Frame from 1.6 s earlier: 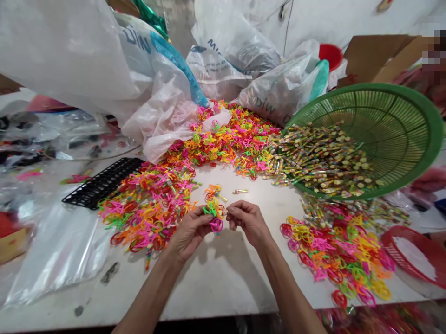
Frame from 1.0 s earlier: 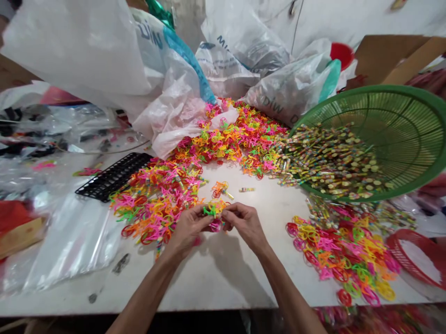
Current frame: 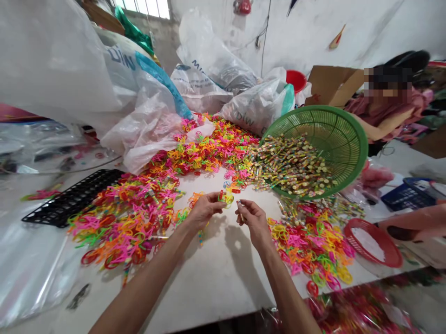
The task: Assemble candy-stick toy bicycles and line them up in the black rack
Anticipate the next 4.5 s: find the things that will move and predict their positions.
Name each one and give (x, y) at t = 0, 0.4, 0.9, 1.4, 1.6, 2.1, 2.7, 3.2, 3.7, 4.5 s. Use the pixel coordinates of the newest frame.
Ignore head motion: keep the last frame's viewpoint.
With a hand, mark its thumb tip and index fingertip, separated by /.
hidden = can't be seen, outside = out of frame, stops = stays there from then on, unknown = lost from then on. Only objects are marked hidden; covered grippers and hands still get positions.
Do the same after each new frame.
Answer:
orange toy bicycle with red and lime wheels: (228, 196) (229, 220) (216, 234) (214, 259) (208, 288) (207, 228) hidden hidden hidden hidden
wrapped candy stick: (240, 205) (237, 225) (237, 226) (223, 256) (213, 284) hidden hidden hidden hidden hidden
yellow toy bicycle with red wheel: hidden hidden hidden hidden hidden hidden (218, 209) (218, 244) (209, 244) (213, 241)
wrapped candy stick: hidden hidden hidden hidden hidden hidden (250, 203) (232, 237) (220, 244) (221, 232)
left hand: (229, 204)/(227, 197) (228, 215)/(227, 214) (221, 235)/(219, 228) (216, 262)/(220, 246) (210, 285)/(214, 268) (175, 226)/(177, 208) (216, 215)/(220, 207) (218, 254)/(220, 242) (211, 251)/(212, 240) (245, 185)/(243, 182)
right hand: (240, 205)/(240, 202) (233, 220)/(236, 221) (237, 224)/(238, 221) (226, 249)/(227, 254) (215, 271)/(218, 277) (227, 209)/(228, 203) (250, 197)/(251, 192) (228, 240)/(232, 234) (221, 241)/(229, 241) (267, 197)/(263, 194)

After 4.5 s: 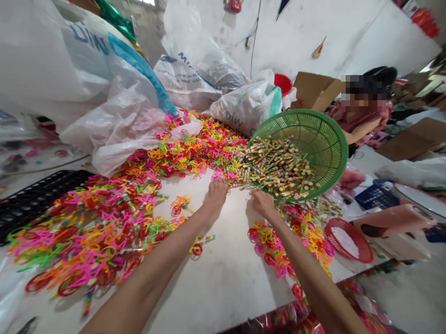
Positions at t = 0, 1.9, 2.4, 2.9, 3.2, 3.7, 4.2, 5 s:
green toy bicycle with red wheels: hidden (222, 194) (214, 226) (211, 247) (209, 245) (195, 238) (203, 234) (186, 243)
wrapped candy stick: hidden hidden (230, 222) (219, 243) (216, 243) (200, 236) (210, 231) (192, 240)
left hand: (233, 188)/(231, 184) (226, 195)/(225, 192) (215, 228)/(210, 220) (212, 243)/(207, 236) (210, 243)/(205, 237) (198, 237)/(190, 231) (203, 230)/(199, 223) (186, 239)/(181, 235)
right hand: (255, 199)/(251, 196) (253, 189)/(250, 190) (231, 225)/(229, 223) (222, 241)/(218, 241) (220, 243)/(218, 237) (200, 240)/(201, 238) (212, 230)/(210, 225) (192, 245)/(193, 240)

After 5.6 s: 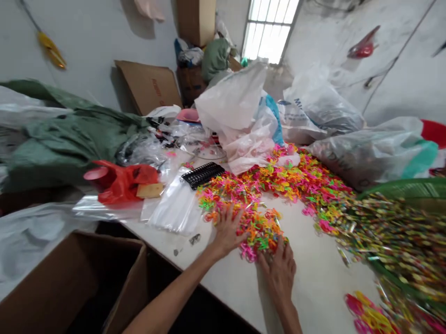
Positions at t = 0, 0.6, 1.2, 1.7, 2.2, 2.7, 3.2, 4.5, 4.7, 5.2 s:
black plastic slotted rack: (203, 173) (204, 172) (203, 205) (250, 279) (263, 281) (265, 284) (266, 281) (266, 271) (268, 268) (268, 265)
green toy bicycle with red wheels: hidden hidden hidden hidden (275, 246) (249, 253) (243, 262) (235, 254) stops
left hand: (248, 233)/(242, 209) (207, 168)/(205, 165) (191, 197)/(206, 201) (222, 287)/(220, 291) (234, 284)/(237, 270) (230, 267)/(236, 249) (229, 268)/(234, 257) (235, 258)/(237, 256) (236, 258)/(237, 258) (237, 258)/(236, 260)
right hand: (262, 249)/(282, 237) (273, 260)/(275, 252) (254, 261)/(254, 253) (278, 279)/(273, 275) (282, 260)/(278, 258) (236, 259)/(239, 255) (235, 262)/(233, 263) (245, 278)/(247, 275) (244, 281)/(245, 283) (242, 286)/(245, 286)

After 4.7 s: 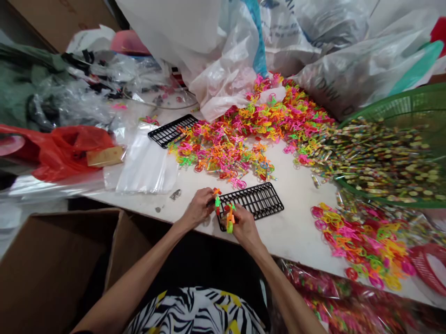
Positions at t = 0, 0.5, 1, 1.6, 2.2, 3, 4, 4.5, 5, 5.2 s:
black plastic slotted rack: (249, 205) (248, 202) (249, 207) (250, 216) (261, 214) (249, 214) (252, 216) (252, 215) (257, 212) (255, 211)
orange toy bicycle with yellow-green wheel: (229, 218) (237, 220) (229, 227) (219, 235) (224, 231) (216, 229) (214, 233) (215, 232) hidden hidden
orange toy bicycle with blue wheel: hidden hidden hidden hidden hidden (259, 186) (222, 221) stops
left hand: (217, 203)/(219, 203) (218, 203)/(218, 205) (218, 202)/(221, 203) (229, 202)/(226, 181) (235, 198)/(234, 178) (233, 194)/(237, 180) stops
right hand: (225, 219)/(226, 221) (223, 224)/(226, 223) (224, 227)/(221, 227) (250, 178)/(243, 177) (231, 200)/(229, 200) (258, 196)/(260, 196) (240, 205)/(237, 202) (256, 198)/(256, 194) (238, 196)/(243, 197) (239, 197)/(243, 195)

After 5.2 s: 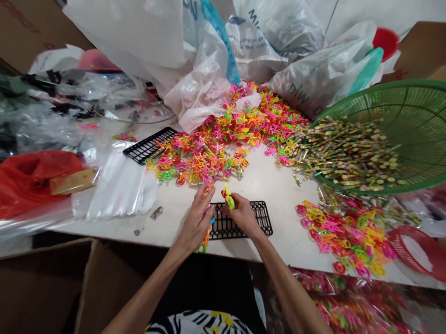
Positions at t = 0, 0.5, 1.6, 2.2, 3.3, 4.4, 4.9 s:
green toy bicycle with pink and yellow wheels: hidden hidden (240, 200) (231, 220) (208, 233) (204, 241) (204, 241)
left hand: (214, 205)/(216, 188) (212, 206)/(215, 187) (212, 208)/(217, 194) (212, 207)/(218, 194) (218, 213)/(217, 194) stops
right hand: (221, 207)/(226, 204) (216, 206)/(218, 207) (239, 213)/(243, 209) (217, 230)/(219, 228) (218, 227)/(215, 229) (213, 207)/(209, 203) (243, 193)/(241, 191)

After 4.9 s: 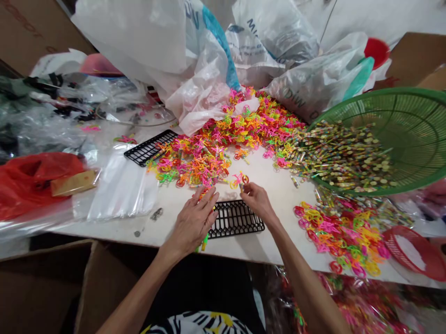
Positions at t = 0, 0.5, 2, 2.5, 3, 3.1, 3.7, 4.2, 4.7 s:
black plastic slotted rack: (230, 218) (233, 217) (220, 222) (224, 221) (221, 222) (220, 219) (220, 221) (221, 220) (209, 231)
pink toy bicycle with yellow wheel: (240, 182) (223, 230) (198, 245) (197, 245) (197, 248) (197, 244) (198, 245) (197, 247) hidden
pink toy bicycle with lime wheel: hidden hidden (213, 192) (213, 192) (213, 192) (214, 191) (232, 223) (212, 236) (192, 249)
left hand: (216, 213)/(220, 194) (214, 212)/(220, 194) (206, 222)/(210, 198) (205, 224)/(209, 198) (206, 224)/(211, 201) (205, 223)/(210, 200) (205, 222)/(210, 201) (207, 224)/(211, 202) (196, 239)/(198, 211)
right hand: (242, 195)/(240, 192) (219, 230)/(219, 231) (231, 216)/(229, 212) (210, 209)/(210, 208) (210, 206)/(207, 201) (223, 192)/(220, 190) (221, 235)/(227, 230) (206, 236)/(204, 238) (202, 196)/(200, 191)

